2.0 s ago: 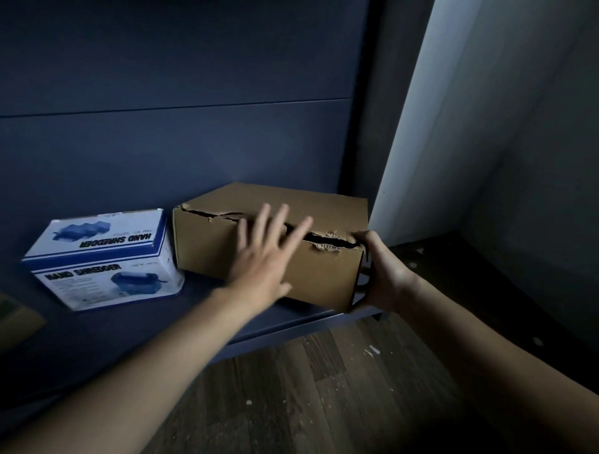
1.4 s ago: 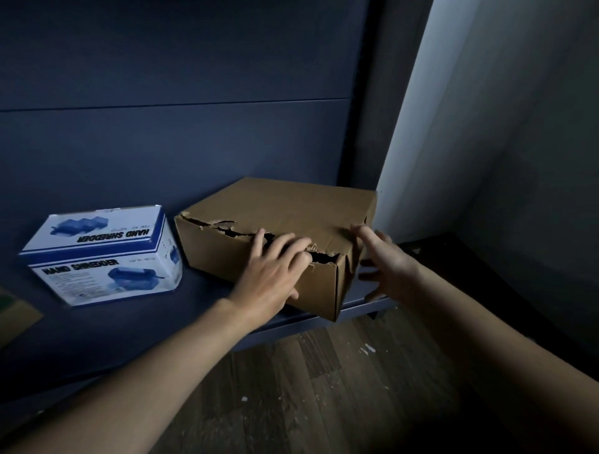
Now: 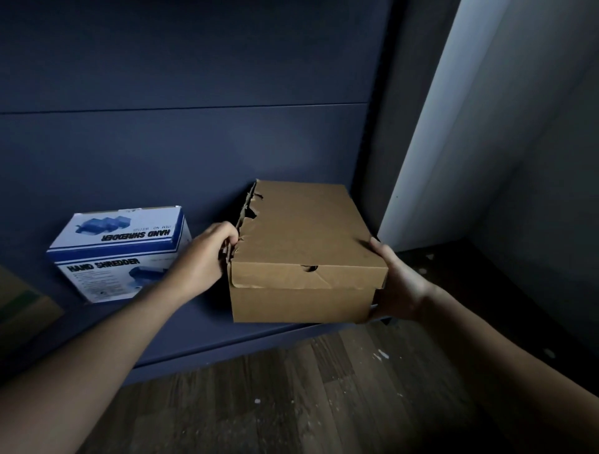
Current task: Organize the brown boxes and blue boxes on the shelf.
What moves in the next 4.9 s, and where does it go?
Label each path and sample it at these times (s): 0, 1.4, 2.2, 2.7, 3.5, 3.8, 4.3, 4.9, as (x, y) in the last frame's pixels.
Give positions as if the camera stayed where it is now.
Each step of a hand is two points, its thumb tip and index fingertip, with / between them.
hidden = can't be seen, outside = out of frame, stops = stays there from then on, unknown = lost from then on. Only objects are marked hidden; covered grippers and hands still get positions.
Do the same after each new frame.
large brown shoebox with torn lid: (304, 251) (301, 240) (298, 214) (296, 249) (301, 209) (300, 199) (301, 217) (296, 235)
left hand: (225, 261)/(236, 246) (273, 293)/(296, 205) (220, 255)/(191, 165) (220, 215)/(201, 174) (199, 206)/(189, 186) (199, 205)/(183, 182) (276, 241)/(253, 168) (255, 277)/(244, 208)
right hand: (369, 240)/(346, 265) (368, 204)/(367, 237) (394, 209)/(404, 189) (399, 192)/(382, 192) (399, 162)/(392, 136) (386, 173)/(393, 128) (386, 210)/(394, 175) (397, 200)/(380, 229)

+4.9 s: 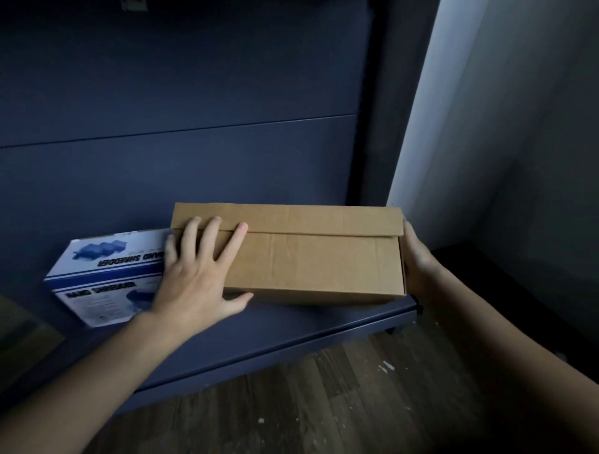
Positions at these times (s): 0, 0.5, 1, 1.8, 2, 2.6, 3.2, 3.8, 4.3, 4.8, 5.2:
large brown shoebox with torn lid: (288, 251) (277, 272) (275, 265) (302, 250) (302, 252) (296, 266) (301, 259) (297, 224) (295, 258) (290, 246) (301, 252)
left hand: (249, 296)/(235, 227) (210, 321)/(215, 274) (289, 343)/(320, 290) (272, 278)/(283, 230) (295, 290)/(298, 242) (313, 302)/(308, 253) (234, 257)/(212, 243) (180, 202)/(188, 189) (173, 186)/(192, 198) (197, 220)/(196, 225) (225, 269)/(217, 252)
right hand: (388, 210)/(373, 240) (368, 247)/(368, 246) (352, 262)/(378, 238) (382, 214)/(385, 205) (384, 218)/(382, 212) (361, 260)/(383, 253) (379, 243)/(383, 236) (405, 202)/(386, 198) (403, 194)/(386, 213) (380, 218)/(382, 225) (378, 249)/(384, 234)

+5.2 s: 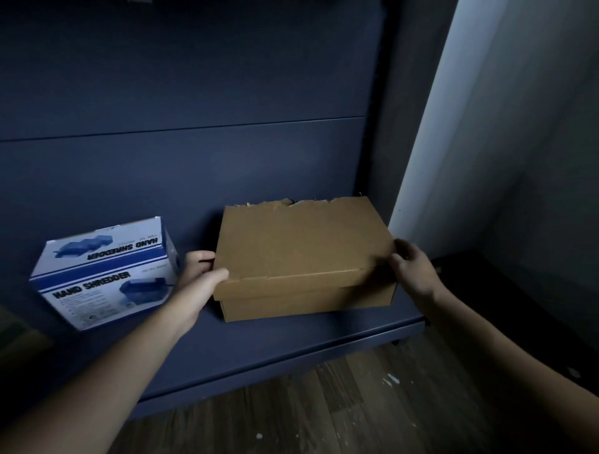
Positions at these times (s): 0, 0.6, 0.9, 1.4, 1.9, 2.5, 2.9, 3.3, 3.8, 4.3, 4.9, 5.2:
large brown shoebox with torn lid: (304, 257) (40, 297) stops
blue and white hand shredder box: (108, 271) (108, 271) (108, 271) (102, 271) (123, 268) (70, 281) (92, 272) (88, 275) (49, 266) (71, 260) (19, 255) (37, 258)
left hand: (226, 274)/(217, 256) (185, 270)/(178, 258) (56, 269)/(54, 257) (39, 280)/(43, 282) (79, 291)/(76, 280) outside (22, 271)/(34, 270) (22, 275)/(33, 265) (58, 272)/(53, 246) (59, 288)/(49, 254) (50, 263)/outside outside/(5, 250)
right hand: (387, 257)/(392, 241) (295, 251)/(293, 229) (207, 266)/(202, 241) (149, 270)/(176, 240) (152, 262)/(164, 251) (126, 251)/(118, 250) (131, 248)/(126, 254) (122, 248)/(125, 258) (61, 255)/(98, 238) (73, 267)/(80, 242) (56, 277)/(21, 247) (68, 271)/(76, 244)

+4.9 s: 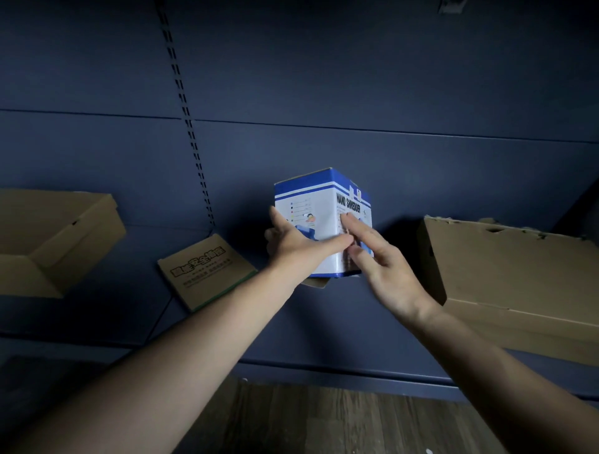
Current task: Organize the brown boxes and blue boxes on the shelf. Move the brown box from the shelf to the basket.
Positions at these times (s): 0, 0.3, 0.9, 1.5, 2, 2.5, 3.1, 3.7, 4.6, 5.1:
blue and white hand shredder box: (323, 223) (325, 228) (333, 220) (328, 214) (331, 220) (334, 236) (336, 230) (347, 238) (353, 265) (355, 260)
left hand: (350, 236)/(288, 208) (318, 232)/(293, 215) (284, 225)/(296, 221) (340, 222)/(325, 210) (330, 202)/(331, 219) (293, 209)/(306, 228) (283, 218)/(304, 220) (302, 225)/(301, 217) (314, 252)/(317, 233) (220, 238)/(224, 233)
right hand: (349, 248)/(340, 218) (347, 245)/(349, 223) (386, 235)/(364, 234) (332, 269)/(375, 208) (326, 266)/(327, 222) (369, 242)/(388, 210) (398, 219)/(384, 228) (399, 233)/(387, 243) (390, 261)/(399, 229) (291, 262)/(284, 237)

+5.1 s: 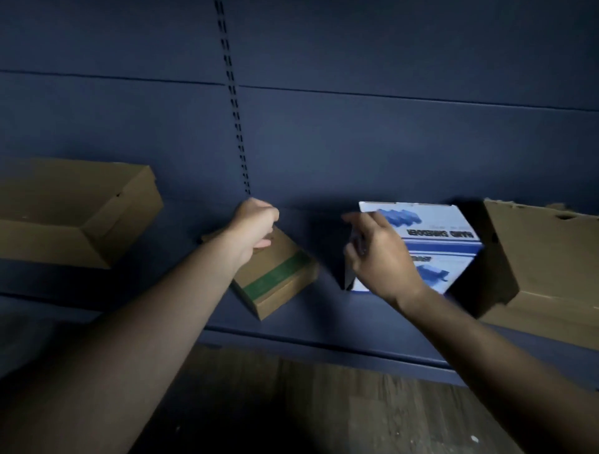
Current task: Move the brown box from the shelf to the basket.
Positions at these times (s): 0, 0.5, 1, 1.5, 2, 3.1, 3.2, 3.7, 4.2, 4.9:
small brown box with green stripe: (265, 267) (265, 267) (247, 266) (257, 240) (250, 227) (280, 222) (281, 223) (261, 232) (259, 228) (259, 220)
left hand: (274, 218)/(280, 213) (223, 266)/(228, 265) (209, 272)/(208, 268) (212, 227)/(217, 240) (207, 191)/(215, 216) (228, 199)/(234, 203) (234, 205)/(238, 205) (208, 221)/(216, 220) (209, 216)/(208, 201) (184, 172)/(215, 204)
right hand: (351, 245)/(343, 218) (278, 255)/(294, 233) (273, 270)/(291, 277) (285, 237)/(284, 247) (299, 218)/(289, 231) (324, 256)/(313, 258) (323, 262)/(312, 262) (309, 252)/(317, 243) (310, 239)/(315, 238) (327, 216)/(317, 231)

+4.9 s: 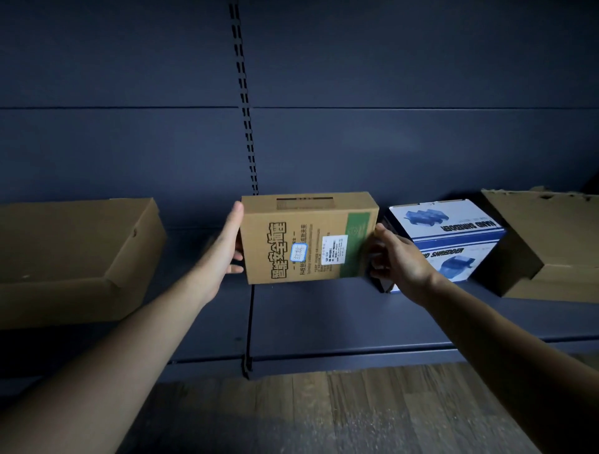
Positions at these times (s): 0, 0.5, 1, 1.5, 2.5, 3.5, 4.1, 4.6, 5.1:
small brown box with green stripe: (307, 238) (297, 241) (306, 246) (306, 225) (327, 247) hidden hidden hidden hidden
left hand: (240, 199)/(258, 228) (242, 194)/(246, 221) (252, 197)/(263, 213) (262, 206)/(260, 189) (313, 243)/(296, 224) unknown
right hand: (374, 224)/(364, 240) (366, 227)/(356, 229) (373, 215)/(355, 224) (361, 231)/(359, 239) (354, 246)/(358, 234) unknown

